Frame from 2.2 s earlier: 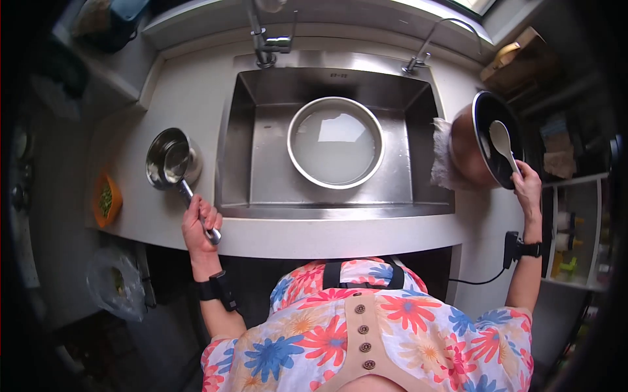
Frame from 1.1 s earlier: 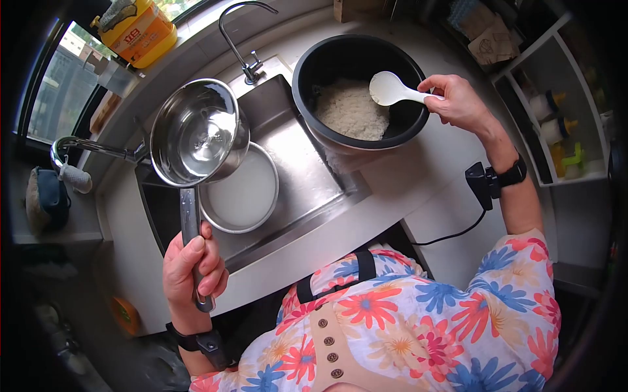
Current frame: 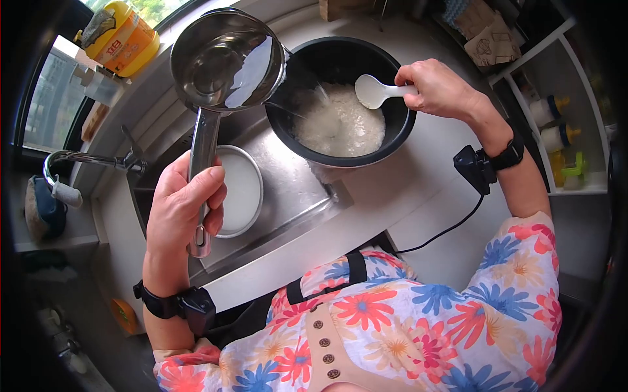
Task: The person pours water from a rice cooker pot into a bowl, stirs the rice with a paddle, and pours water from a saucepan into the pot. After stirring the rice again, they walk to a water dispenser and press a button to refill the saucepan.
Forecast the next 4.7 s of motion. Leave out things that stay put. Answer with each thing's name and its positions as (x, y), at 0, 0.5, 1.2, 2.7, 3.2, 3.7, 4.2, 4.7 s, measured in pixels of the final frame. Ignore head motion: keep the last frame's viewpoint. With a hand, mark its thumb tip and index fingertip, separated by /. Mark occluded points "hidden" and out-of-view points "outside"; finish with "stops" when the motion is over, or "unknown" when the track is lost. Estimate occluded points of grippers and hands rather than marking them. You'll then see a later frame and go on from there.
stainless steel saucepan: (227, 65) (217, 59) (188, 91) (218, 84) (238, 74) (235, 70) (206, 86) (195, 129)
white rice paddle: (380, 92) (368, 81) (356, 78) (353, 91) (374, 113) (370, 87) (357, 131) (341, 118)
left hand: (221, 164)/(221, 170) (224, 149)/(220, 157) (185, 189)/(196, 184) (211, 189)/(216, 189) (234, 178)/(232, 180) (233, 170)/(229, 173) (201, 186)/(212, 183) (195, 215)/(205, 212)
right hand: (413, 98)/(405, 89) (399, 84)/(399, 79) (386, 82)/(387, 79) (389, 86)/(385, 88) (405, 103)/(398, 102) (407, 84)/(402, 83) (388, 121)/(381, 121) (378, 112)/(370, 109)

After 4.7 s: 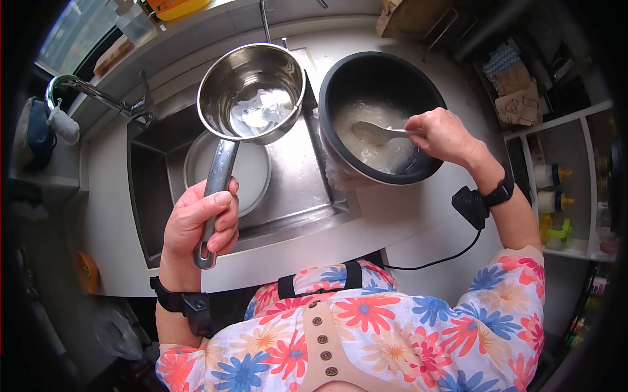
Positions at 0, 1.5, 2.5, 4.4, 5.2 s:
stainless steel saucepan: (251, 96) (319, 57) (214, 126) (229, 135) (228, 139)
white rice paddle: (381, 133) (394, 163) (391, 135) (373, 144) (395, 152)
left hand: (223, 191)/(233, 189) (291, 164)/(282, 168) (208, 218)/(216, 213) (221, 225)/(228, 221) (220, 228)/(227, 224)
right hand: (417, 138)/(409, 133) (432, 163)/(423, 157) (417, 138)/(407, 134) (411, 147)/(401, 140) (422, 153)/(413, 148)

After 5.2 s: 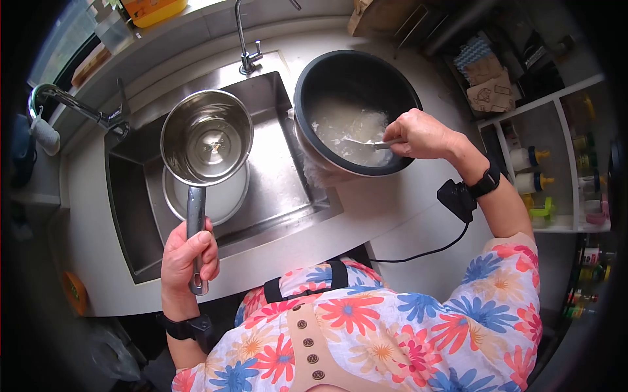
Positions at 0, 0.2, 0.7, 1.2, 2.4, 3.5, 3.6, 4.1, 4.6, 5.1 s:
stainless steel saucepan: (206, 140) (209, 140) (207, 143) (208, 146) (209, 146) (227, 116) (232, 104) (297, 60) (321, 51) (282, 58)
white rice paddle: (371, 145) (353, 147) (368, 105) (372, 131) (372, 120) (383, 113) (383, 126) (406, 115) (417, 117) (414, 127)
left hand: (203, 231)/(210, 227) (204, 231)/(210, 227) (205, 235)/(210, 230) (206, 237)/(211, 232) (208, 239)/(212, 234) (214, 224)/(217, 218) (217, 218)/(218, 212) (269, 178)/(261, 175) (292, 165)/(282, 164) (251, 172)/(259, 166)
right hand: (398, 143)/(389, 139) (390, 148)/(379, 142) (391, 113)/(387, 108) (398, 135)/(389, 132) (398, 124)/(391, 121) (405, 118)/(400, 115) (406, 128)/(400, 126) (438, 134)/(432, 127) (447, 140)/(441, 132) (444, 148)/(439, 138)

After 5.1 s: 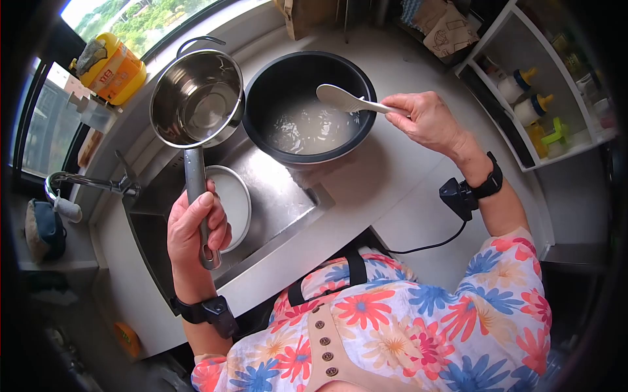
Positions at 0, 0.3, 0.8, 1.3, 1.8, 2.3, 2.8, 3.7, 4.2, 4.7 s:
stainless steel saucepan: (197, 102) (172, 166) (169, 256) (184, 313) (207, 376) outside outside outside outside outside
white rice paddle: (353, 101) (363, 83) (398, 185) (376, 196) (373, 207) (373, 207) hidden hidden hidden hidden
left hand: (204, 193)/(213, 186) (184, 249)/(193, 241) (186, 309)/(191, 304) (218, 356)/(222, 350) outside outside outside outside outside outside
right hand: (392, 109)/(385, 101) (406, 119)/(401, 105) (417, 202)/(415, 192) (399, 210)/(389, 197) outside outside outside outside outside outside

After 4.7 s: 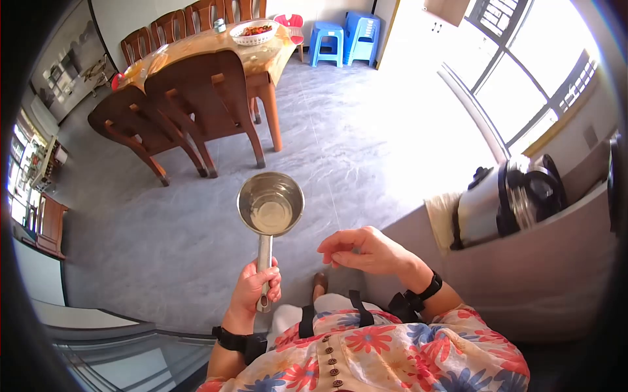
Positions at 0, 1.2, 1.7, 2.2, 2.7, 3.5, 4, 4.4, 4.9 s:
stainless steel saucepan: (270, 206) (346, 35) (353, 24) (365, 9) outside outside stops
left hand: (276, 269)/(276, 265) (350, 37)/(351, 40) (366, 21)/(366, 25) (371, 10)/(373, 15) (341, 11)/(341, 12) (340, 5)/(340, 6) (341, 7)/(341, 8) (342, 1)/(342, 3) (339, 1)/(339, 3)
right hand: (337, 257)/(321, 250) (347, 46)/(348, 45) (362, 29)/(366, 30) (375, 9)/(376, 11) outside outside outside outside outside

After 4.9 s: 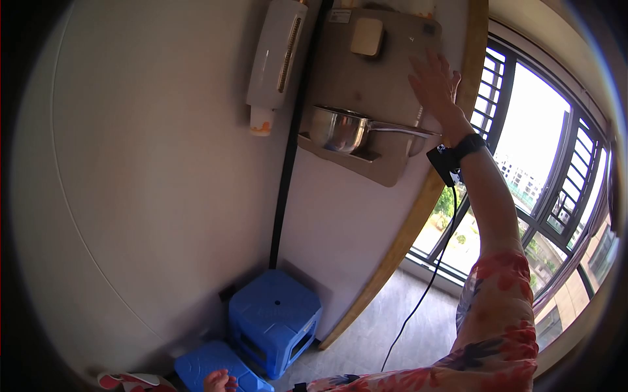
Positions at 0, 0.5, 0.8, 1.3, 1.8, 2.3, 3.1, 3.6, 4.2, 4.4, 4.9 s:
left hand: (225, 373)/(230, 377) (225, 375)/(232, 379) (226, 370)/(232, 375) (225, 367)/(231, 372) (229, 373)/(233, 378) (256, 385)/(257, 384) outside unknown
right hand: (413, 79)/(413, 62) (402, 67)/(404, 49) (398, 64)/(400, 46) (421, 72)/(423, 54) (398, 173)/(393, 153) (422, 390)/(422, 386) unknown

